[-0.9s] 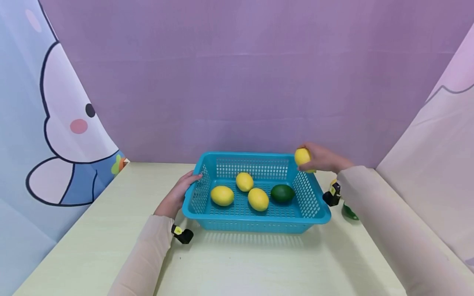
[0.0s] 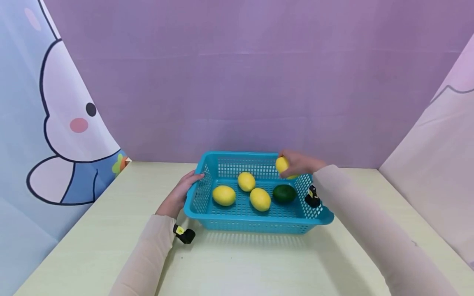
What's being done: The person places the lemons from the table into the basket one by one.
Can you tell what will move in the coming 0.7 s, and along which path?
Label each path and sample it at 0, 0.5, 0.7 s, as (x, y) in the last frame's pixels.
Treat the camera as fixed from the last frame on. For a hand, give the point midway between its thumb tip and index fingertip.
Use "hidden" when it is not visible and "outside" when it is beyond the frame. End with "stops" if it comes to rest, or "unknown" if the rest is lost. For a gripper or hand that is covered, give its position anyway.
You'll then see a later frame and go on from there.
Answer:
yellow lemon: (285, 168) (274, 174) hidden
right hand: (277, 168) (265, 174) unknown

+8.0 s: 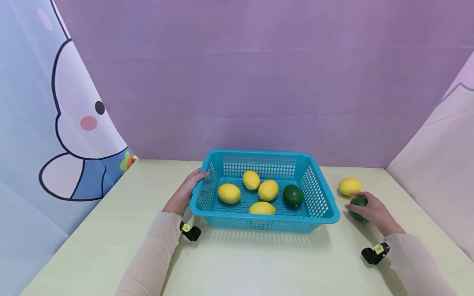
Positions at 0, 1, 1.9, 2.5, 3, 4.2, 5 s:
dark green lemon: (360, 209) (368, 198) (359, 172) (351, 160) (338, 147) (284, 156) (266, 167)
right hand: (351, 201) (359, 189) (349, 163) (340, 149) (327, 136) (273, 150) (255, 163)

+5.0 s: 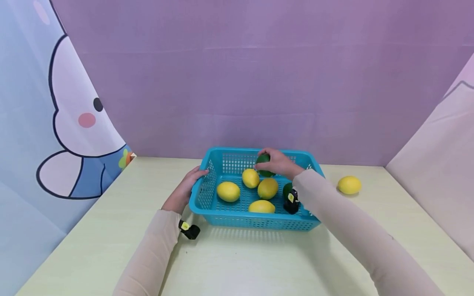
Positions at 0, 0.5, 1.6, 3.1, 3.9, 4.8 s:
dark green lemon: (266, 165) (258, 169) (245, 183) (252, 194) stops
right hand: (255, 161) (246, 166) (235, 187) (240, 200) (241, 194) (252, 173)

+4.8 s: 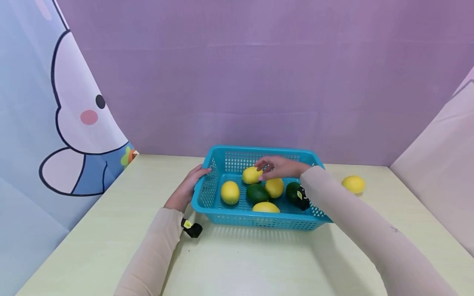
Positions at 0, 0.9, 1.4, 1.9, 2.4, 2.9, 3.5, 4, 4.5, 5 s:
yellow lemon: (353, 185) (353, 185) (353, 185) (353, 185) (353, 185) (353, 185) (352, 185) (352, 186) (355, 186) (359, 177)
right hand: (255, 172) (290, 153) (319, 149) (337, 160) (344, 168) (344, 174) (342, 181) (342, 185) (344, 185) (347, 177)

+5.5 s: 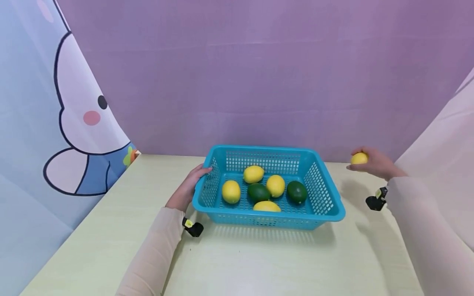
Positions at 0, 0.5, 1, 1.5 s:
yellow lemon: (360, 161) (354, 150) (339, 144) hidden
right hand: (348, 162) (342, 151) (328, 147) unknown

